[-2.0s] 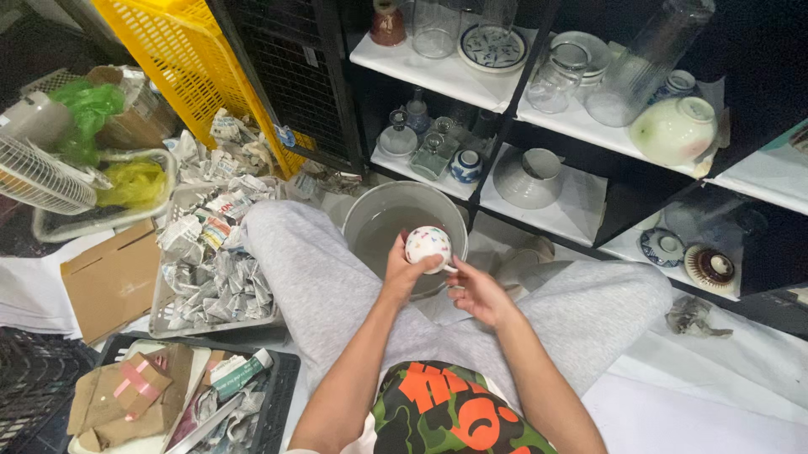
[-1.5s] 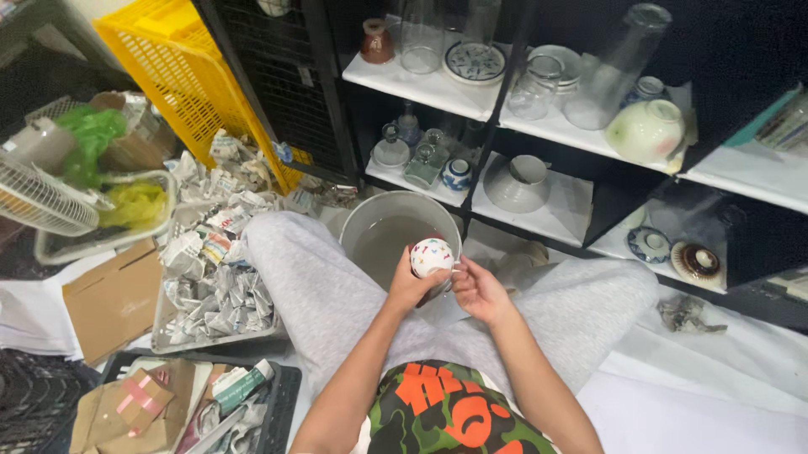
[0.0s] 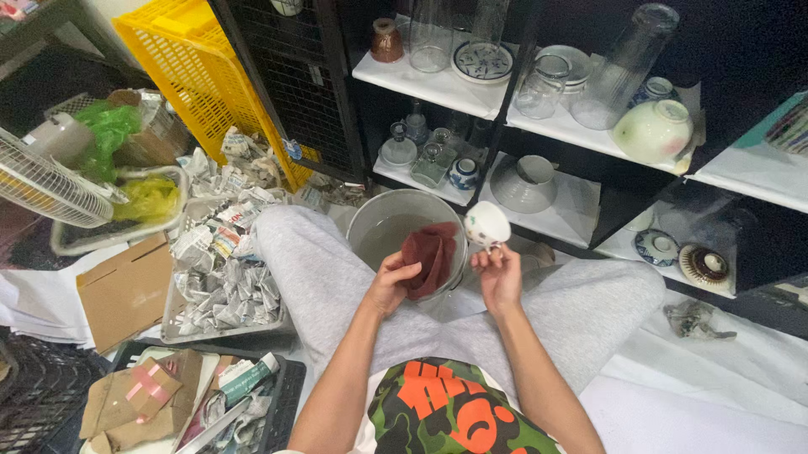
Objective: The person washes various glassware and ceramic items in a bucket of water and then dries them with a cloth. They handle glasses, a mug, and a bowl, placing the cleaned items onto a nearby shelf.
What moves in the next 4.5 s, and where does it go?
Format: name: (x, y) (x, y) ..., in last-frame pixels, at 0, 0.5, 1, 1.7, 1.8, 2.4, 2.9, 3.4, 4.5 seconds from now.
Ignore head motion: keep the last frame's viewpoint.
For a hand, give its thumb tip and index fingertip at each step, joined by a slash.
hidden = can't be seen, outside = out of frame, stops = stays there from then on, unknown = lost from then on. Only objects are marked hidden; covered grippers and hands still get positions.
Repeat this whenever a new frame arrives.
white patterned teacup: (486, 224) (486, 230) (444, 244) (452, 239) (445, 236) (425, 251) (410, 249) (394, 247) (391, 246)
dark red cloth: (429, 257) (427, 274) (422, 274) (412, 265) (416, 269) (414, 280) (423, 282) (426, 283) (412, 279)
left hand: (416, 267)/(424, 253) (433, 251)/(439, 245) (407, 260)/(413, 224) (408, 238)/(425, 220) (408, 236)/(433, 224) (403, 239)/(419, 234) (404, 253)/(405, 239) (392, 247)/(392, 237) (393, 249)/(385, 235)
right hand: (506, 245)/(500, 265) (504, 252)/(500, 272) (476, 250)/(478, 274) (483, 251)/(485, 275) (475, 251)/(476, 274) (435, 277)/(437, 295) (440, 275)/(444, 250) (447, 276)/(451, 283) (438, 279)/(435, 263)

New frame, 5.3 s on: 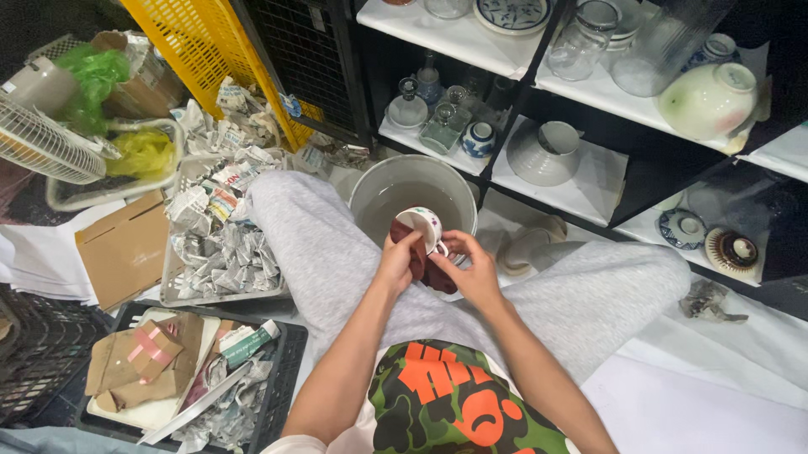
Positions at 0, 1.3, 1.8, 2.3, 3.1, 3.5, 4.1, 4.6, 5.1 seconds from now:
white patterned teacup: (420, 230) (525, 184) (566, 135) (560, 128) stops
dark red cloth: (427, 266) (399, 211) (418, 236) (421, 223) (424, 222) (429, 228) (417, 259) (422, 240) (405, 226)
pale green ceramic bowl: (708, 101) (708, 101) (708, 101) (708, 101) (708, 101) (694, 104) (693, 111) (723, 108) (510, 189)
left hand: (419, 228)/(418, 214) (375, 187)/(401, 176) (415, 207)/(440, 200) (449, 205)/(461, 196) (456, 212)/(472, 195) (457, 233)/(470, 212) (438, 240)/(450, 227) (450, 214)/(452, 231) (439, 212)/(438, 218)
right hand: (434, 257)/(443, 236) (556, 205)/(545, 218) (577, 151)/(566, 159) (566, 146)/(562, 151) (579, 164)/(586, 161) (663, 151)/(723, 98) (691, 149)/(729, 101) (709, 158)/(766, 111) (522, 215)/(534, 192)

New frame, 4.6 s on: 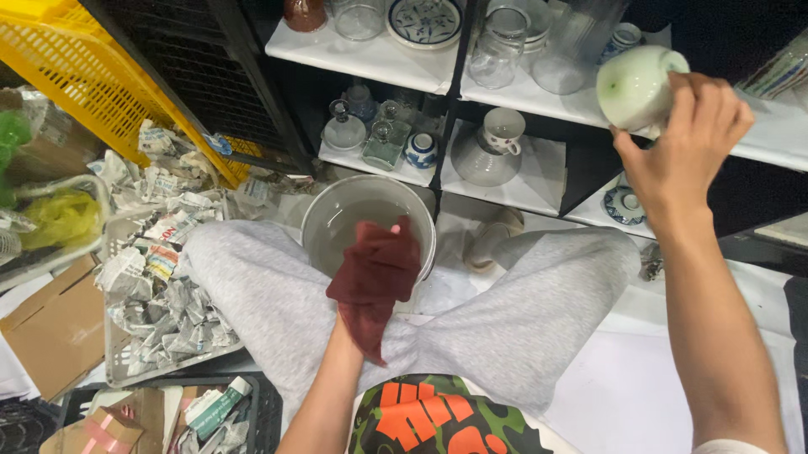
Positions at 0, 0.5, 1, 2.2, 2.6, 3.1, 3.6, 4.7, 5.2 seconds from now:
dark red cloth: (375, 277) (353, 269) (352, 275) (412, 285) (426, 276) (410, 291) (400, 288) (402, 294) (408, 294)
pale green ceramic bowl: (639, 87) (458, 197) (403, 234) (385, 257) (385, 256) (394, 263) (373, 259) (381, 260) (391, 263)
left hand: (397, 245)/(403, 260) (384, 248)/(385, 254) (401, 260)/(385, 231) (377, 257)/(385, 244) (379, 252)/(389, 242) (394, 266)/(397, 250) (374, 256)/(392, 252) (381, 256)/(396, 257) (386, 260)/(395, 251)
right hand: (633, 141)/(674, 94) (471, 226)/(479, 199) (423, 246)/(418, 228) (426, 251)/(418, 234) (444, 239)/(427, 246) (424, 258)/(409, 242) (412, 272)/(404, 255) (416, 262)/(409, 252) (418, 251)/(406, 235)

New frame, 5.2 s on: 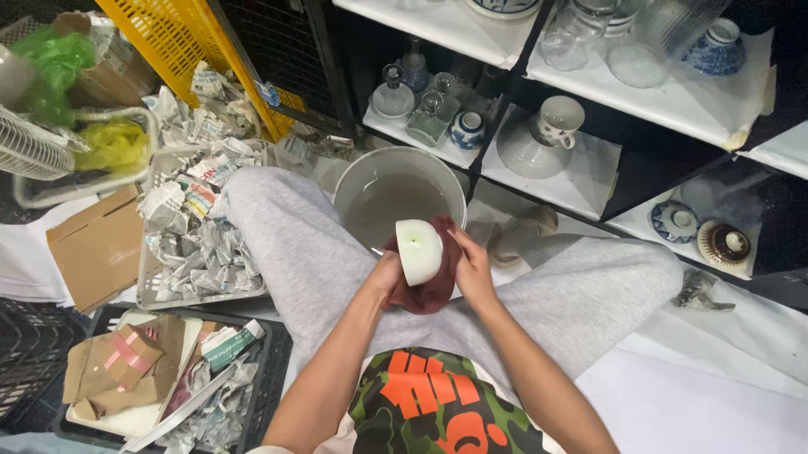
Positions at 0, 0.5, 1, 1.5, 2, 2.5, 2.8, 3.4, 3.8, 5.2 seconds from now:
dark red cloth: (432, 285) (417, 266) (416, 274) (418, 279) (411, 257) (421, 269) (416, 267) (422, 276) (416, 259) (417, 271)
pale green ceramic bowl: (419, 251) (413, 239) (430, 249) (427, 247) (429, 251) (443, 248) (441, 257) (447, 264) (443, 267) (435, 253)
left hand: (415, 247)/(426, 239) (409, 230)/(422, 219) (419, 252)/(423, 248) (423, 253)/(430, 238) (419, 256)/(423, 226) (416, 249)/(415, 229) (423, 262)/(425, 230) (427, 262)/(430, 251) (428, 269)/(430, 231) (422, 251)/(421, 240)
right hand: (452, 244)/(443, 225) (439, 266)/(460, 229) (425, 283)/(453, 232) (426, 283)/(455, 235) (433, 287)/(451, 241) (452, 265)/(456, 239) (452, 267)/(451, 248) (453, 263)/(456, 249) (453, 261)/(454, 249) (448, 268)/(450, 248)

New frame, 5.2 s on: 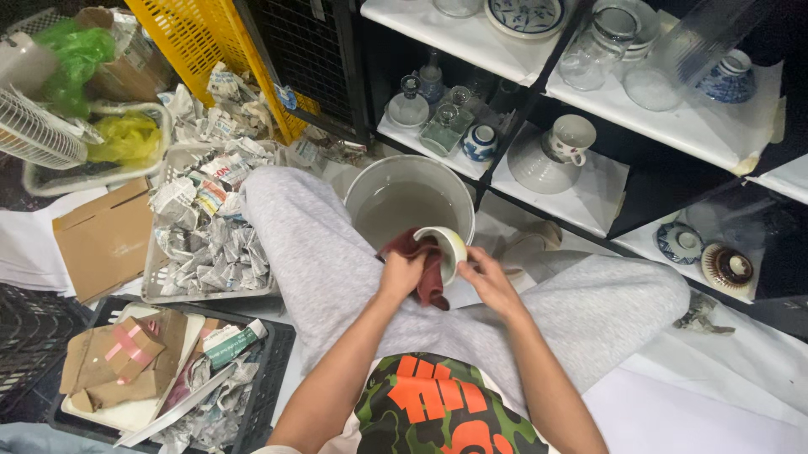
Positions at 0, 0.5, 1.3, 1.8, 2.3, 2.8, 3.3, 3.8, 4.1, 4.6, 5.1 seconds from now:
dark red cloth: (423, 269) (421, 262) (430, 269) (426, 264) (430, 264) (430, 275) (428, 268) (438, 268) (407, 229) (458, 245) (456, 237)
pale green ceramic bowl: (442, 252) (446, 258) (449, 249) (444, 247) (448, 256) (425, 237) (443, 242) (439, 290) (457, 242) (473, 229) (479, 224)
left hand: (430, 250)/(429, 239) (432, 264)/(433, 234) (431, 256)/(434, 246) (426, 247)/(426, 239) (437, 267)/(444, 252) (411, 242)/(410, 232) (433, 254)/(434, 239) (442, 281)/(457, 257) (417, 236)/(417, 223) (491, 285)/(483, 248) (475, 265)/(476, 233)
right hand: (455, 267)/(457, 248) (450, 285)/(457, 256) (451, 268)/(461, 238) (450, 264)/(460, 242) (469, 248)/(462, 228) (454, 262)/(446, 264) (443, 269)/(463, 232) (459, 271)/(458, 282) (478, 251)/(461, 246) (479, 247)/(467, 242) (488, 238)/(475, 243)

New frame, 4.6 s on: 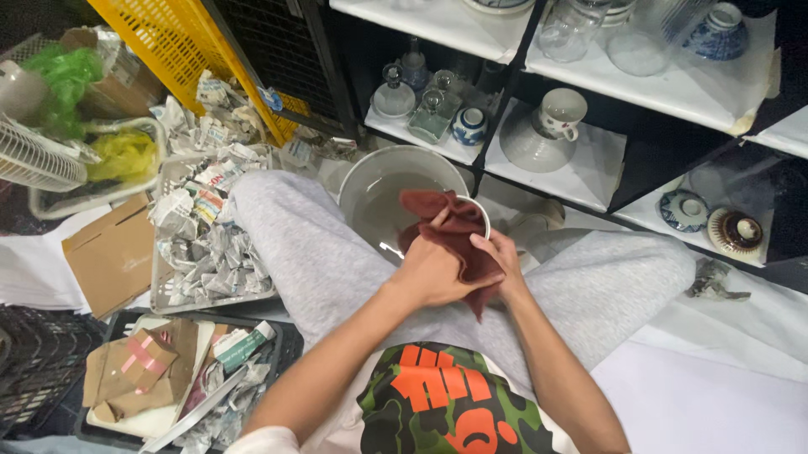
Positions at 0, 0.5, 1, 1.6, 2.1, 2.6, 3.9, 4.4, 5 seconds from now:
dark red cloth: (454, 240) (453, 231) (437, 233) (455, 245) (451, 250) (449, 259) (420, 249) (420, 249) (425, 242)
pale green ceramic bowl: (471, 221) (477, 215) (459, 216) (584, 182) (599, 172) (602, 148) (612, 123) stops
short clear drinking glass: (573, 25) (573, 25) (573, 25) (573, 25) (573, 25) (573, 25) (591, 11) (610, 3) (445, 224)
left hand: (490, 278)/(481, 240) (474, 258)/(473, 225) (431, 206)/(437, 202) (421, 208)/(450, 210) (428, 224)/(447, 221) (426, 248)/(443, 233) (417, 250)/(432, 244) (447, 267)/(449, 251) (440, 229)/(441, 202)
right hand: (478, 238)/(467, 233) (488, 227)/(475, 234) (474, 235)/(463, 232) (582, 201)/(575, 201) (586, 183)/(585, 188) (601, 178)/(601, 170) (580, 15)/outside (579, 5)/outside (449, 235)/(457, 200)

